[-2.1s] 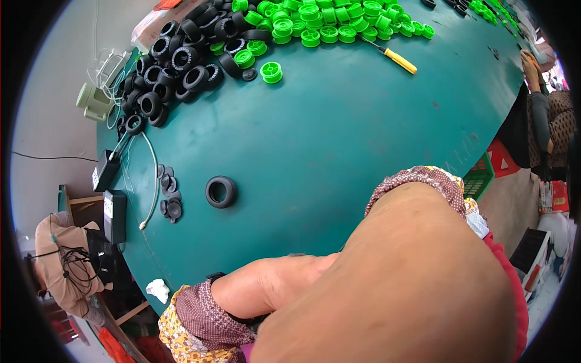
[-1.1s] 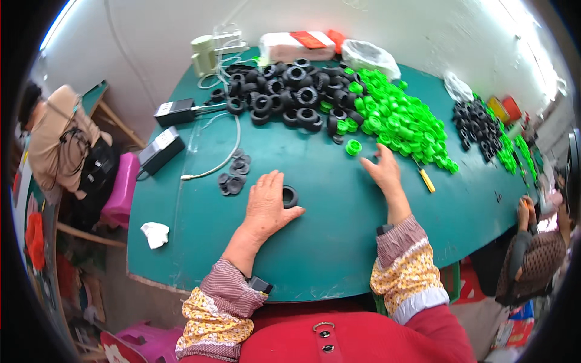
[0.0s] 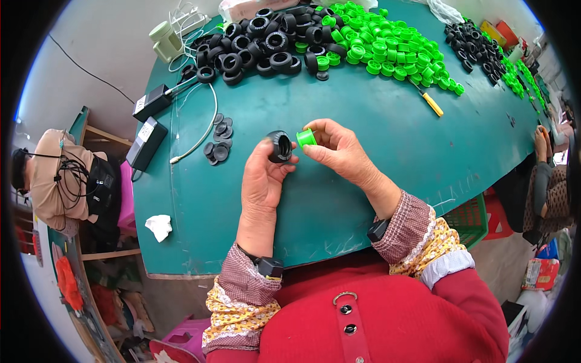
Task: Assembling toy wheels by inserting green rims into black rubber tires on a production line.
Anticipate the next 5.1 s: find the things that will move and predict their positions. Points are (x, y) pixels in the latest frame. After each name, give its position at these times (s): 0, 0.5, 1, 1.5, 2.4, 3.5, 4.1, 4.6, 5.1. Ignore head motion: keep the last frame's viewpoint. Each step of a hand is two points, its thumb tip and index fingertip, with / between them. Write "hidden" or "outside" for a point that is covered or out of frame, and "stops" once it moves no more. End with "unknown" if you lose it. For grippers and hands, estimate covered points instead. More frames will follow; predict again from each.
black rubber tire: (279, 147) (299, 149) (292, 144) (289, 147) (299, 141) (302, 141) (300, 142) (298, 146) (294, 151)
green plastic rim: (306, 139) (311, 138) (308, 138) (300, 148) (303, 146) (303, 146) (301, 148) (299, 150) (298, 155)
left hand: (268, 140)/(282, 136) (311, 161)/(288, 125) (312, 157)/(293, 127) (309, 152)/(289, 129) (310, 151)/(298, 129) (307, 147)/(304, 135) (302, 146)/(300, 134) (304, 152)/(299, 138) (304, 157)/(298, 151)
right hand: (307, 147)/(304, 131) (313, 137)/(305, 135) (307, 145)/(307, 139) (305, 163)/(304, 137) (311, 143)/(302, 130) (307, 145)/(302, 133) (306, 150)/(300, 136) (309, 148)/(302, 134) (305, 150)/(297, 141)

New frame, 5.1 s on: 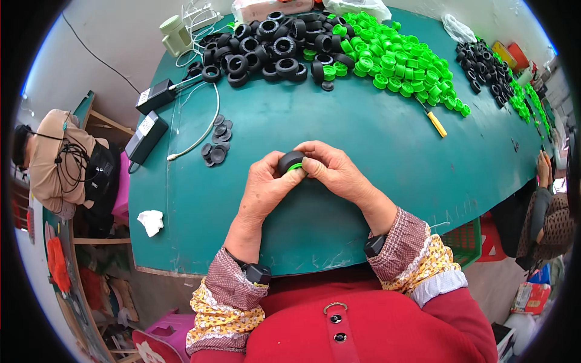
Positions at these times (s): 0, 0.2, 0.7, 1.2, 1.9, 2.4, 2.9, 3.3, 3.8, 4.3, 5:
black rubber tire: (291, 162) (296, 161) (297, 156) (287, 149) (289, 150) (280, 152) (284, 153) (275, 147) (281, 152) (287, 153) (282, 148)
green plastic rim: (294, 168) (301, 168) (300, 161) (296, 158) (292, 154) (282, 153) (288, 154) (276, 149) (284, 153) (291, 155) (285, 149)
left hand: (301, 168)/(296, 161) (305, 165)/(303, 157) (300, 157)/(298, 144) (298, 156)/(288, 136) (299, 160)/(292, 145) (293, 157)/(297, 149) (298, 157)/(300, 149) (283, 148)/(283, 146) (295, 156)/(297, 156) (300, 160)/(301, 160) (293, 150)/(294, 146)
right hand: (303, 161)/(296, 151) (306, 160)/(297, 150) (302, 156)/(294, 150) (305, 151)/(297, 143) (299, 148)/(293, 139) (291, 137)/(276, 144) (296, 135)/(282, 144) (292, 138)/(285, 143) (292, 138)/(280, 146) (299, 135)/(292, 153) (298, 133)/(284, 145)

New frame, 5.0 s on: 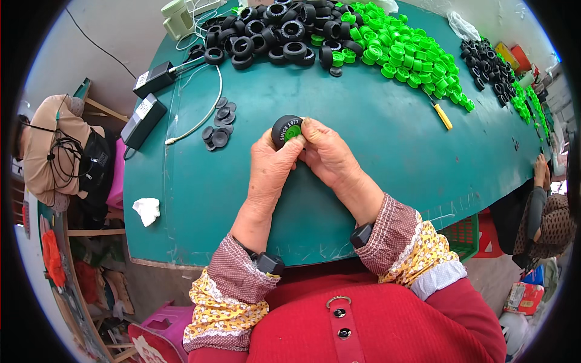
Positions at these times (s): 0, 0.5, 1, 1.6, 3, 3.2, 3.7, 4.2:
black rubber tire: (288, 132) (287, 143) (295, 145) (285, 134) (299, 140) (291, 139) (288, 132) (279, 133)
green plastic rim: (291, 133) (292, 146) (301, 149) (287, 135) (302, 141) (296, 141) (290, 133) (280, 135)
left hand: (300, 134)/(300, 130) (304, 152)/(305, 154) (311, 155)/(312, 154) (293, 127)/(293, 132) (309, 149)/(299, 126) (306, 149)/(297, 125) (300, 133)/(287, 119) (298, 140)/(286, 118)
right hand: (306, 116)/(290, 128) (295, 130)/(285, 135) (300, 128)/(289, 139) (305, 121)/(295, 126) (312, 118)/(292, 128) (308, 118)/(289, 130) (306, 117)/(291, 131) (300, 121)/(288, 134)

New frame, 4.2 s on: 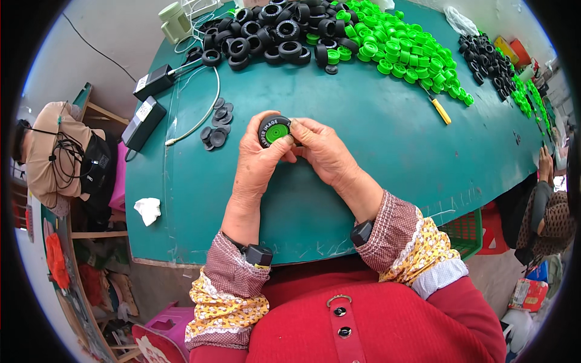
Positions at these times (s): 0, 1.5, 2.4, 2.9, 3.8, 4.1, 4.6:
black rubber tire: (275, 132) (287, 127) (281, 129) (276, 125) (291, 131) (290, 133) (287, 136)
green plastic rim: (276, 133) (289, 129) (284, 131) (277, 126) (294, 132) (294, 133) (290, 137)
left hand: (293, 137)/(282, 116) (296, 128)/(285, 113) (293, 137)/(288, 118) (283, 126)/(284, 123) (301, 136)/(299, 129) (301, 138)/(299, 131) (299, 142)/(297, 134)
right hand: (295, 119)/(284, 132) (305, 110)/(291, 125) (294, 117)/(287, 127) (293, 124)/(288, 131) (303, 114)/(292, 129) (303, 114)/(292, 130) (297, 117)/(284, 126)

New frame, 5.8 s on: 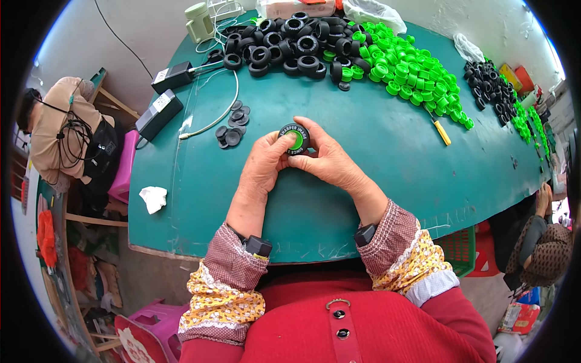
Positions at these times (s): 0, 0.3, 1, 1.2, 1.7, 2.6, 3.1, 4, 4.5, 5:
black rubber tire: (294, 139) (296, 139) (306, 141) (311, 140) (311, 138) (315, 131) (303, 135) (287, 132) (286, 133) (281, 133)
green plastic rim: (294, 140) (295, 138) (306, 142) (310, 140) (312, 138) (315, 131) (308, 133) (287, 132) (289, 136) (284, 135)
yellow-handled screwdriver: (440, 129) (440, 129) (440, 129) (440, 129) (440, 129) (440, 129) (440, 129) (352, 133) (314, 129) (311, 140)
left hand: (291, 134)/(298, 134) (274, 126)/(286, 131) (301, 138)/(301, 135) (304, 135)/(307, 137) (307, 134)/(307, 131) (290, 127)/(298, 126) (303, 128)/(303, 125) (292, 132)/(293, 121) stops
right hand: (292, 157)/(296, 120) (292, 156)/(299, 125) (311, 144)/(309, 133) (316, 139)/(312, 134) (319, 140)/(314, 135) (323, 130)/(319, 131) (309, 153)/(317, 130) (353, 140)/(358, 135) (306, 137)/(300, 134) (309, 149)/(296, 138)

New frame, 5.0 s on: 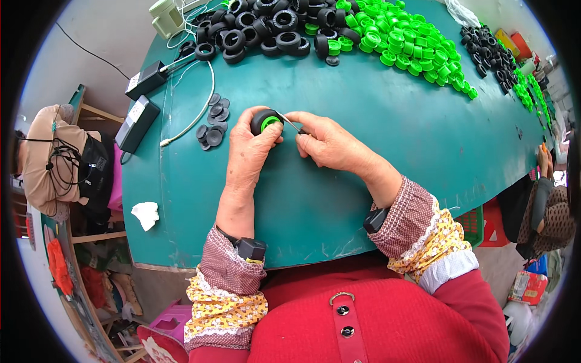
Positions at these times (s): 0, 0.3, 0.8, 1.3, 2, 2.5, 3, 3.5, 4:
black rubber tire: (267, 123) (267, 122) (269, 126) (277, 130) (274, 131) (276, 130) stops
green plastic rim: (271, 125) (271, 125) (272, 129) (281, 135) (278, 137) (280, 135) stops
yellow-handled screwdriver: (300, 132) (295, 121) (288, 129) (293, 134) (290, 133) (290, 131) (292, 128) (291, 131) hidden
left hand: (280, 125)/(274, 110) (284, 124)/(278, 116) (283, 128)/(278, 114) (282, 133)/(283, 112) (283, 132)/(278, 112) (286, 132)/(278, 117) (290, 133)/(283, 116) (288, 131)/(280, 118) (289, 137)/(283, 121)
right hand: (301, 139)/(285, 127) (300, 131)/(285, 112) (298, 134)/(287, 113) (296, 138)/(285, 116) (292, 135)/(285, 120) (296, 136)/(288, 117) (298, 130)/(290, 112) (295, 133)/(288, 117) (295, 139)/(285, 122)

